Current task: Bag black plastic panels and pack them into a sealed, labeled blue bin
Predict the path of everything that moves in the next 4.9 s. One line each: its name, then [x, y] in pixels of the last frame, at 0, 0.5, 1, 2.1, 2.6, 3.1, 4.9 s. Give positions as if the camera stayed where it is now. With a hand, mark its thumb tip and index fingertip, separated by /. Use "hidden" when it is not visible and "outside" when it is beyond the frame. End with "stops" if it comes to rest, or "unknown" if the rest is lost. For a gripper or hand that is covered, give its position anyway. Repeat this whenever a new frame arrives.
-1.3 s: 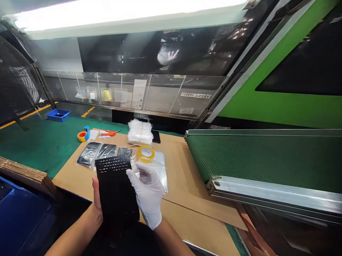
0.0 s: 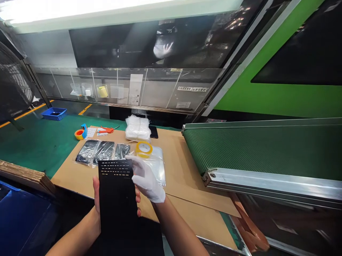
black perforated plastic panel: [118, 198] [120, 199] [122, 199] [116, 179] [182, 201] [185, 212] hidden
left hand: [96, 174]/[131, 179] [100, 175]/[134, 179] [100, 176]/[135, 181] [98, 165]/[125, 160] [146, 186]/[148, 175] [142, 183]/[141, 185] [145, 175]/[153, 176]
right hand: [130, 178]/[124, 158] [134, 166]/[129, 160] [133, 171]/[131, 160] [140, 171]/[132, 174] [190, 197]/[179, 194] [195, 208]/[182, 204] unknown

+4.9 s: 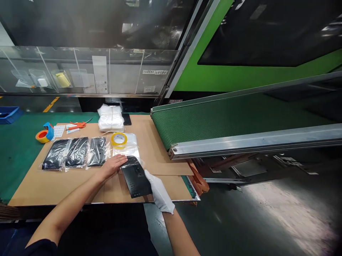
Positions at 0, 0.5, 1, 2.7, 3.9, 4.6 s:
black perforated plastic panel: hidden [118, 121] [121, 142] [103, 179] hidden [93, 153]
clear plastic bag: [126, 149] [118, 126] [120, 149] [100, 182] hidden [96, 153]
left hand: [122, 163]/[129, 161] [115, 136]/[117, 139] [112, 149]/[116, 153] [86, 158]/[90, 160] [94, 178]/[97, 169] [94, 177]/[94, 167]

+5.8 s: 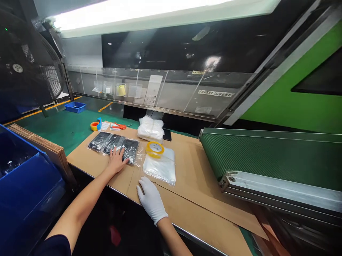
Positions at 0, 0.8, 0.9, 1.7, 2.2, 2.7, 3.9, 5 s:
left hand: [129, 159]/[124, 149] [114, 210]/[121, 206] [114, 202]/[121, 197] [124, 196]/[127, 185] [124, 192]/[128, 183] [127, 195]/[129, 178] [125, 194]/[128, 180] [128, 189]/[129, 179]
right hand: [139, 186]/[138, 181] [139, 186]/[137, 183] [139, 186]/[137, 184] [139, 185]/[137, 185] [139, 185]/[138, 187] [139, 185]/[138, 187] [139, 185]/[138, 187] [146, 187]/[143, 190]

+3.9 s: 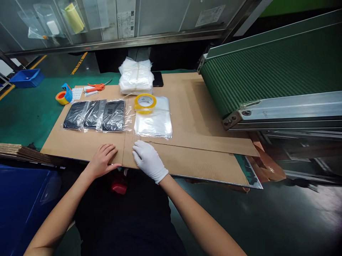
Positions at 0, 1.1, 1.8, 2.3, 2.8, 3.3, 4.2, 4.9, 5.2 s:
left hand: [120, 165]/[120, 150] [123, 159]/[121, 148] [133, 145]/[131, 143] [132, 143]/[133, 142] [132, 145]/[134, 145] [131, 145]/[134, 145] stops
right hand: [133, 151]/[133, 153] [140, 152]/[138, 154] [184, 152]/[191, 164] stops

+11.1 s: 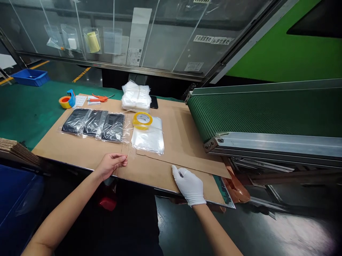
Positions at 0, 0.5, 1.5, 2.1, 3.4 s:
left hand: [126, 158]/[127, 157] [127, 155]/[125, 156] [126, 153]/[124, 155] [124, 152]/[121, 153] [121, 149]/[116, 157]

